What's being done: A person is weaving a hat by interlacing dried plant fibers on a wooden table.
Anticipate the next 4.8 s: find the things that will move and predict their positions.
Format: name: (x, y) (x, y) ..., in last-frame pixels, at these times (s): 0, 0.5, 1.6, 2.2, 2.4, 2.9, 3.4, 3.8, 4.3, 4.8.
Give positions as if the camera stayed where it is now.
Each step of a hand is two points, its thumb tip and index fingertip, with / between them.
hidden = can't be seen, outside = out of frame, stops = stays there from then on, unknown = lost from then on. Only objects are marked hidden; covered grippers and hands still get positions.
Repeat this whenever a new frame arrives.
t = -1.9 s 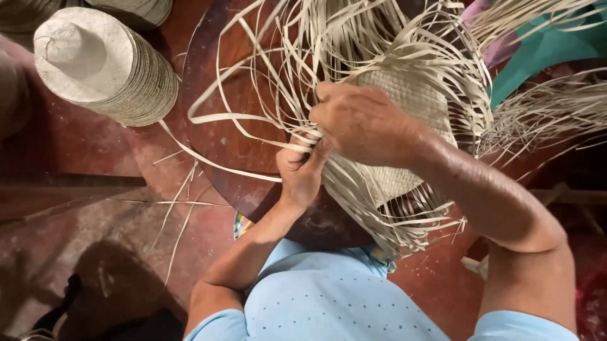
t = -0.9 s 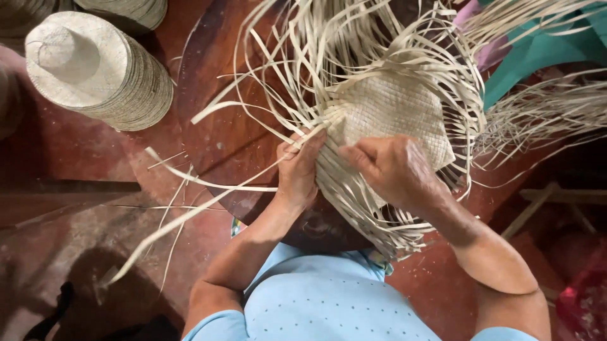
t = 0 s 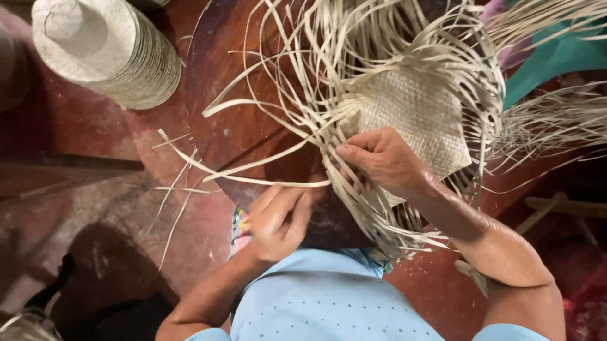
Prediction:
partly woven straw hat: (400, 123) (411, 129) (407, 128) (407, 127) (409, 127) (411, 125) stops
left hand: (309, 186)/(308, 185) (317, 137)/(313, 146) (324, 153)/(329, 157) (330, 152)/(335, 148) (329, 151)/(334, 149) (329, 144)/(332, 151) (327, 140)/(332, 137) (331, 141)/(335, 142) (335, 138)/(338, 137) (343, 142)/(340, 142)
right hand: (337, 148)/(344, 171) (340, 146)/(346, 167) (345, 122)/(352, 132) (325, 135)/(331, 144) (324, 135)/(337, 143) (319, 129)/(331, 140) (341, 149)/(353, 156) (349, 167)/(363, 174) (357, 154)/(359, 161) (347, 135)/(334, 148)

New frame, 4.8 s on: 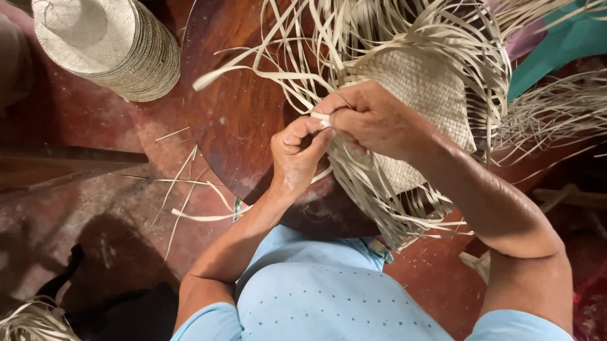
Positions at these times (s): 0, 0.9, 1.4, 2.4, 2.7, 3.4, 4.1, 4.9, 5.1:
left hand: (335, 129)/(332, 129) (326, 120)/(329, 131) (324, 119)/(326, 128) (338, 122)/(341, 124) (334, 118)/(336, 122) (331, 119)/(334, 131) (328, 115)/(329, 127) (335, 110)/(338, 126) (345, 112)/(347, 122)
right hand: (336, 121)/(323, 134) (334, 139)/(355, 146) (353, 126)/(368, 125) (353, 144)/(361, 145) (354, 140)/(354, 148) (325, 91)/(345, 109) (333, 103)/(344, 113) (368, 140)/(369, 147) (361, 137)/(363, 140)

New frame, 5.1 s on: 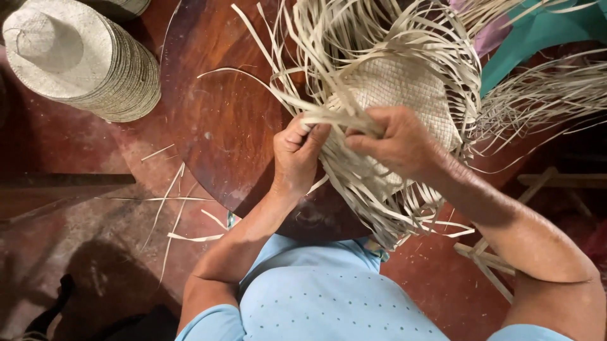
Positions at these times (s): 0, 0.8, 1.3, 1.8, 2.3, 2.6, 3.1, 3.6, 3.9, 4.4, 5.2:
partly woven straw hat: (389, 116) (391, 118) (394, 121) (393, 121) (400, 126) (400, 127) (402, 126) (402, 119) (405, 119) (402, 116) (399, 115)
left hand: (330, 120)/(334, 129) (334, 128)/(339, 127) (323, 120)/(323, 135) (327, 121)/(319, 140) (337, 111)/(335, 130) (341, 115)/(338, 130) (346, 115)/(344, 133) (303, 72)/(311, 86) (203, 27)/(200, 33) (307, 142)/(309, 143) (340, 117)/(326, 108)
right hand: (349, 143)/(350, 145) (314, 110)/(318, 127) (322, 99)/(337, 105) (313, 94)/(322, 100) (359, 138)/(366, 141) (469, 110)/(513, 61) (345, 179)/(369, 134) (368, 183)/(374, 186) (375, 181)/(376, 190) (369, 178)/(378, 185) (325, 122)/(332, 121)

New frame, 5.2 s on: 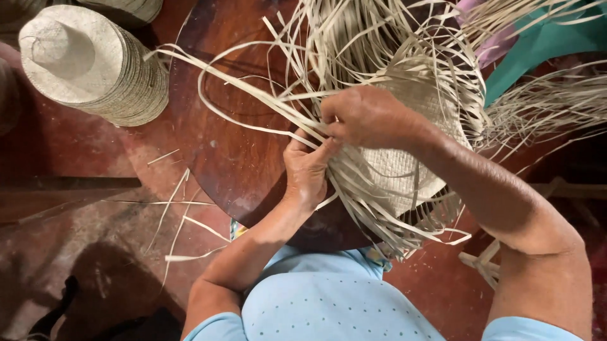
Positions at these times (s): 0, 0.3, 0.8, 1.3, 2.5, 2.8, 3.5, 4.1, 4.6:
partly woven straw hat: (400, 128) (399, 129) (400, 134) stops
left hand: (341, 129)/(328, 120) (332, 129)/(329, 132) (341, 129)/(332, 132) (304, 158)/(291, 153) (334, 171)/(333, 162) (336, 175)/(338, 166) (335, 172)/(339, 166) (328, 164)/(334, 159) (330, 152)/(331, 149)
right hand: (327, 133)/(335, 133) (309, 154)/(314, 155) (347, 163)/(374, 192) (346, 174)/(355, 191) (360, 135)/(345, 133) (363, 136)/(348, 137) (313, 157)/(312, 165) (318, 144)/(324, 153) (308, 139)/(318, 148)

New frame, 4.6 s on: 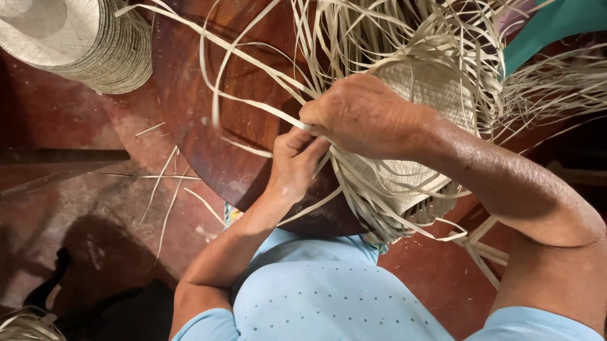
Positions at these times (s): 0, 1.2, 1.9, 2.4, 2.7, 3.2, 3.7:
partly woven straw hat: (414, 123) (415, 126) (409, 125) (404, 129) (402, 131) (406, 129) (408, 131)
left hand: (336, 138)/(337, 134) (333, 144)/(338, 146) (338, 139)/(342, 141) (342, 145)/(336, 151) (332, 144)/(339, 146) (329, 143)/(336, 139) (334, 139)/(339, 134)
right hand: (313, 122)/(324, 133) (368, 158)/(372, 154) (356, 161)/(358, 172) (333, 126)/(328, 146) (309, 133)/(302, 135) (336, 136)/(345, 151) (353, 152)/(376, 154)

